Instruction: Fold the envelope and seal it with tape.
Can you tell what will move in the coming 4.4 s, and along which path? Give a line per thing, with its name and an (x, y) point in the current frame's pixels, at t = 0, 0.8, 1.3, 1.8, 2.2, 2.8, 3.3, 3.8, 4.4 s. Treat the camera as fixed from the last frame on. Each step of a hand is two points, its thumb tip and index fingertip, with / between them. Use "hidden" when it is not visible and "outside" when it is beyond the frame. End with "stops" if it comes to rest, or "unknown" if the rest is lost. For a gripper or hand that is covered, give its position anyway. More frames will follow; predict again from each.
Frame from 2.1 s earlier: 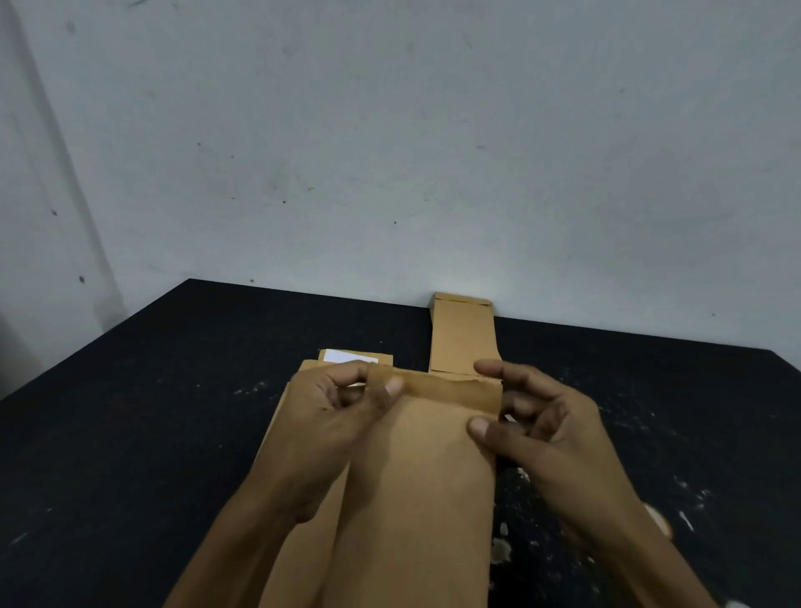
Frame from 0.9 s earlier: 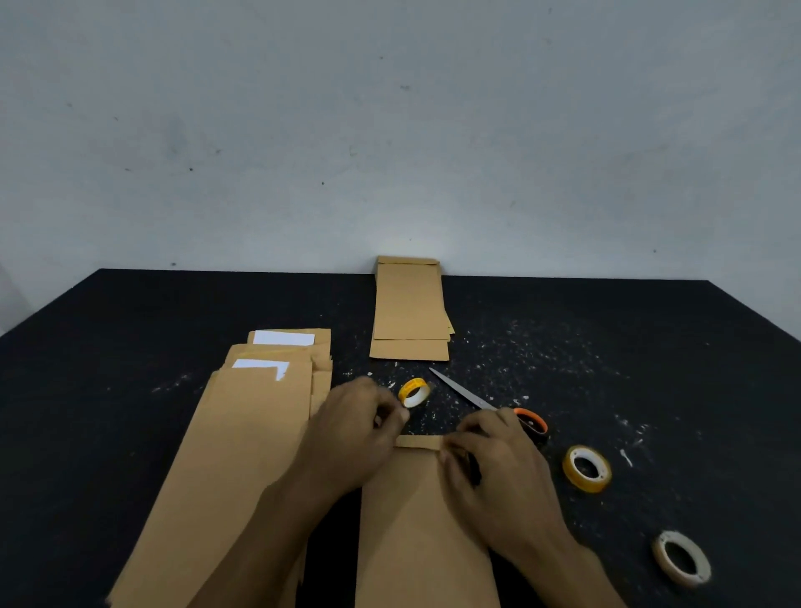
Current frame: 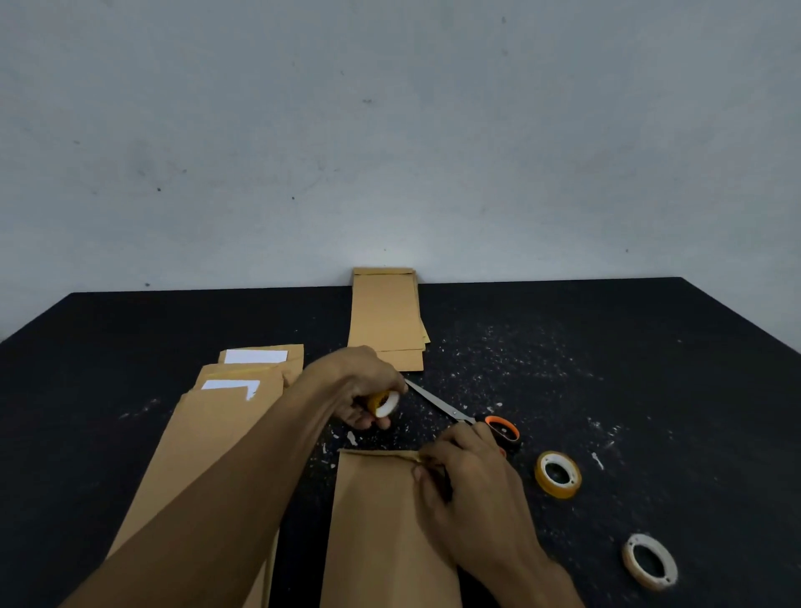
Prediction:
small yellow tape roll: (383, 402) (380, 416) (368, 409) (359, 401) (357, 428) (374, 451) (376, 471) (317, 445) (275, 508)
orange and black scissors: (471, 420) (471, 420) (471, 420) (471, 420) (471, 420) (471, 420) (466, 420) (416, 426) (401, 500)
strip of clear tape: hidden hidden hidden (334, 342) (334, 338) (351, 354) (363, 370) (300, 346) (309, 395)
left hand: (404, 384)/(392, 402) (378, 394)/(405, 376) (366, 388)/(382, 350) (361, 363)/(337, 285) (354, 366)/(319, 273) (380, 419)/(345, 294) (385, 436)/(370, 312) (324, 415)/(304, 295) (300, 468)/(334, 346)
right hand: (413, 464)/(414, 460) (399, 459)/(408, 422) (360, 426)/(347, 414) (369, 409)/(357, 421) (360, 410)/(350, 450) (422, 418)/(408, 418) (477, 431)/(485, 414) (413, 467)/(404, 426) (414, 545)/(397, 504)

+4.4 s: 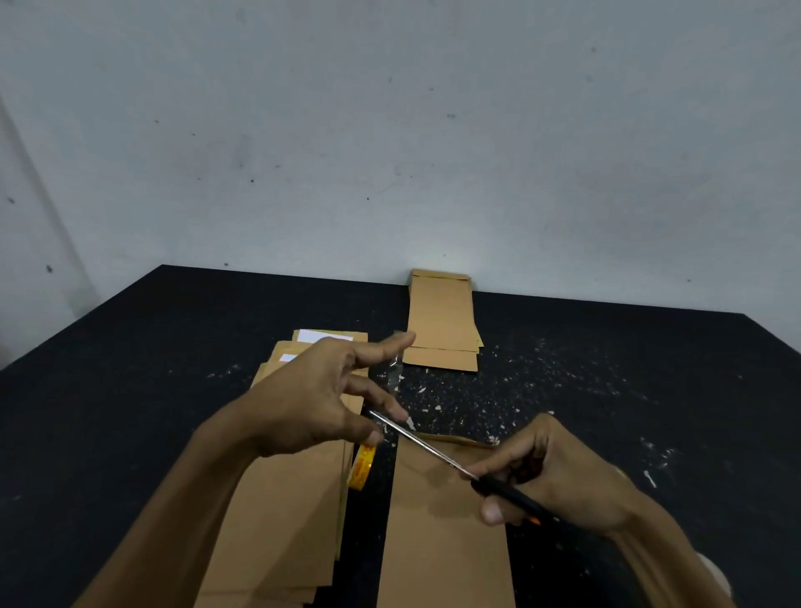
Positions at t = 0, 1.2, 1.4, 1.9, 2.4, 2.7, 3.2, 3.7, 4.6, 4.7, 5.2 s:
small yellow tape roll: (362, 466) (458, 451) (461, 446) (461, 391) (449, 392) (451, 400) stops
orange and black scissors: (473, 478) (510, 418) stops
strip of clear tape: (396, 374) (454, 352) (449, 350) hidden hidden hidden (429, 335) (443, 342) (451, 367) (447, 371) (451, 402)
left hand: (384, 436)/(420, 333) (467, 421)/(475, 301) (468, 428)/(469, 310) (482, 424)/(462, 372) (459, 388)/(443, 386) (460, 397)/(445, 389) (390, 307)/(419, 286) (405, 328)/(434, 298) (404, 342)/(435, 368) (412, 345)/(440, 371) (421, 394)/(422, 406)
right hand: (481, 520)/(464, 483) (464, 407)/(449, 420) (473, 408)/(456, 408) (473, 365)/(470, 364) (461, 387)/(455, 386) (467, 395)/(471, 383) (468, 374)/(465, 368) (454, 364)/(452, 375) (501, 360)/(498, 368) (494, 366)/(493, 373) (483, 399)/(487, 413)

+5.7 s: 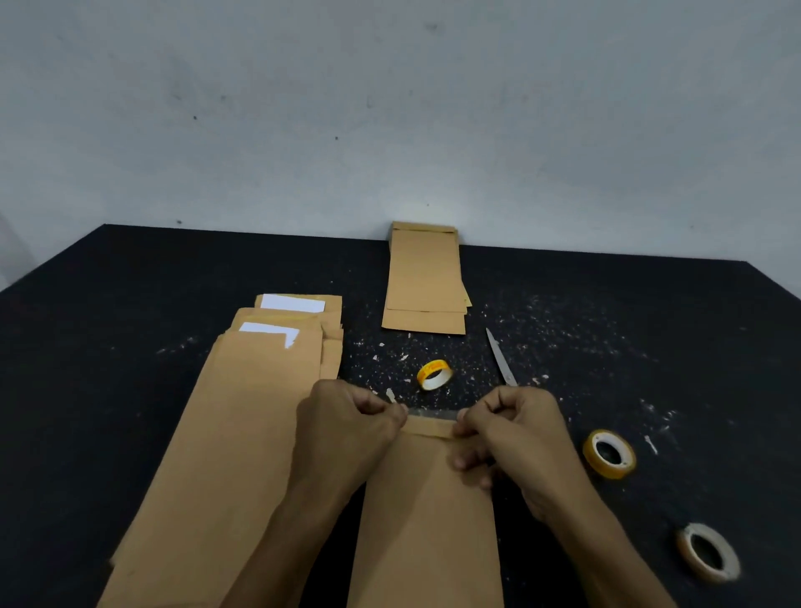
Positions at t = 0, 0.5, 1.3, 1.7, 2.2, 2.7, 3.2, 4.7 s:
brown paper envelope: (427, 516) (429, 531) (429, 536) (428, 539) (429, 542) (428, 547) (426, 489) (428, 251)
strip of clear tape: (432, 414) (427, 429) (427, 435) (417, 435) (427, 435) (429, 438) (433, 379) (427, 224)
left hand: (407, 398)/(404, 411) (417, 410)/(404, 425) (416, 420)/(393, 423) (383, 417)/(379, 387) (383, 411)/(383, 396) (385, 412)/(389, 400) (380, 356)/(382, 352) (405, 245)/(393, 241)
right hand: (464, 413)/(466, 423) (446, 425)/(459, 437) (447, 430)/(457, 443) (445, 429)/(458, 442) (472, 433)/(477, 451) (472, 439)/(500, 449) (462, 449)/(468, 441) (431, 264)/(435, 259)

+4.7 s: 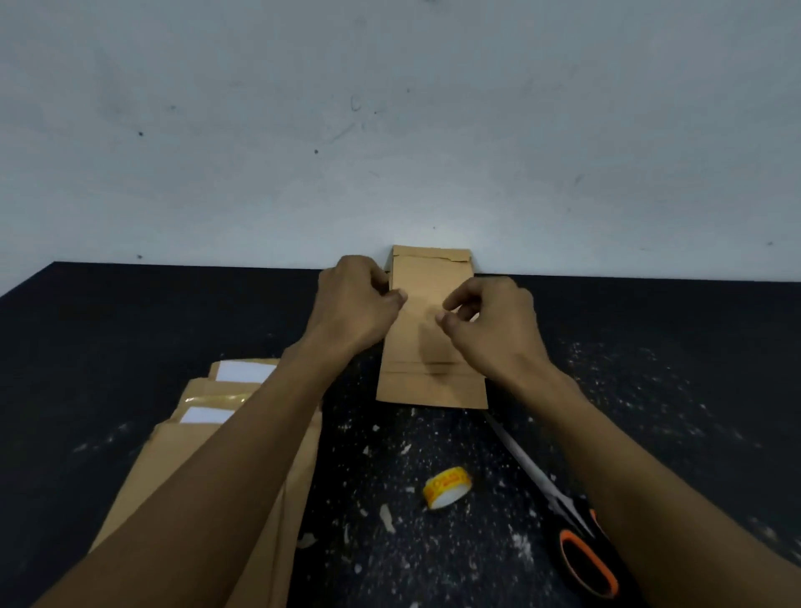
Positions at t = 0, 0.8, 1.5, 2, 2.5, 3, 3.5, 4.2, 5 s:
brown paper envelope: (432, 313) (429, 276) stops
brown paper envelope: (169, 483) (228, 551) (232, 522) (219, 502) (274, 508) (342, 456) (348, 408) (351, 450) (373, 327)
left hand: (403, 286)/(387, 281) (173, 526)/(124, 499) (118, 497)/(121, 458) (56, 465)/(71, 432) (198, 493)/(231, 446) (356, 360)/(388, 335) (368, 286)/(386, 274) (415, 412)/(460, 351) (210, 222)/(399, 309)
right hand: (437, 310)/(443, 302) (317, 569)/(318, 591) (314, 579)/outside (320, 502)/(325, 431) (413, 440)/(392, 395) (420, 402)/(415, 334) (431, 324)/(470, 277) (433, 474)/(485, 480) (410, 393)/(417, 368)

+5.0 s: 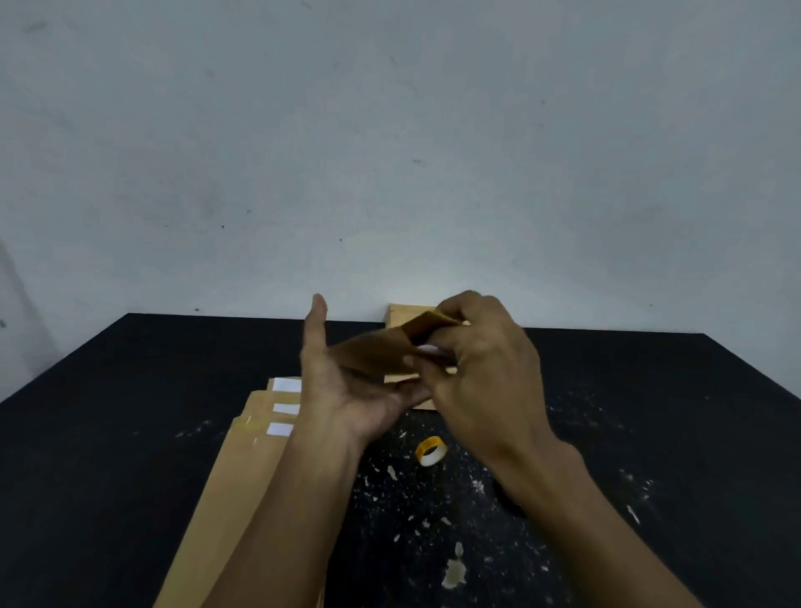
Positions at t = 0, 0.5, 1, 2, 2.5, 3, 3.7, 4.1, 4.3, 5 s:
brown paper envelope: (382, 350) (369, 354) (375, 330) (389, 338) (399, 315) (410, 320) (449, 453) (446, 541) (440, 550) (437, 578)
left hand: (337, 283)/(404, 327) (350, 292)/(387, 313) (357, 288)/(396, 328) (391, 289)/(404, 315) (371, 269)/(360, 308) (408, 310)/(414, 300) (422, 392)/(426, 368) (395, 463)/(425, 454) (393, 468)/(420, 458) (430, 491)/(422, 483)
right hand: (413, 354)/(416, 343) (393, 387)/(396, 379) (425, 351)/(411, 320) (391, 371)/(388, 380) (420, 343)/(416, 337) (444, 317)/(443, 283) (477, 393)/(468, 372) (468, 472)/(454, 449) (472, 480)/(455, 460) (456, 496)/(448, 498)

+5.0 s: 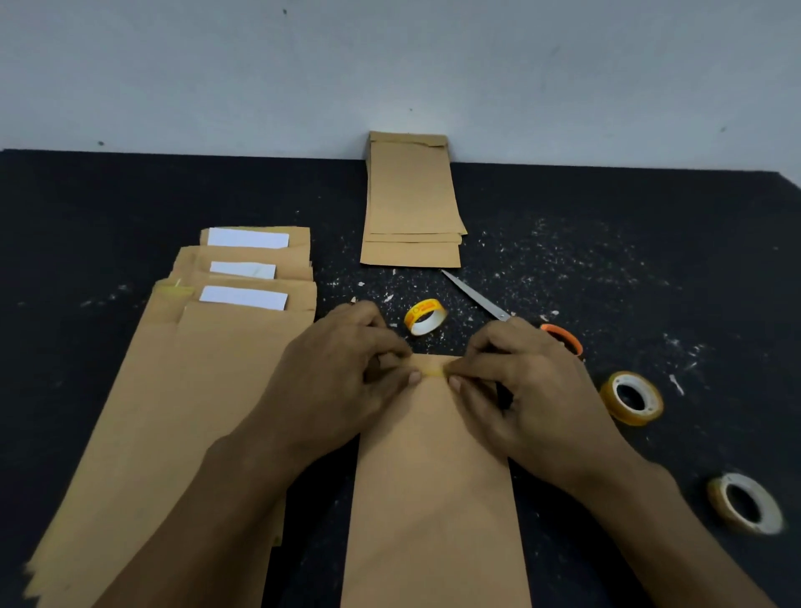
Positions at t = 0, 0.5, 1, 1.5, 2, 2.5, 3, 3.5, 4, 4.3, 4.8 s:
small yellow tape roll: (425, 316) (425, 316) (416, 316) (419, 334) (444, 333) (436, 312) (422, 325) (428, 393) (429, 408) (417, 374) (340, 360)
orange and black scissors: (503, 315) (503, 315) (503, 315) (503, 315) (503, 315) (503, 315) (503, 315) (516, 327) (542, 333) (498, 293) (493, 376)
left hand: (425, 368)/(415, 358) (445, 277)/(408, 302) (466, 299)/(445, 311) (422, 313)/(459, 304) (447, 310)/(461, 282) (424, 282)/(398, 197) (424, 298)/(379, 183) (436, 357)/(422, 239) (438, 371)/(434, 250) (424, 336)/(420, 219) (368, 324)/(394, 194)
right hand: (460, 374)/(448, 374) (458, 371)/(446, 371) (463, 371)/(445, 374) (463, 373)/(449, 378) (440, 355)/(428, 338) (445, 328)/(419, 324) (422, 335)/(408, 355) (520, 334)/(517, 319) (550, 349)/(558, 342) (498, 339)/(488, 292) (519, 445)/(471, 391)

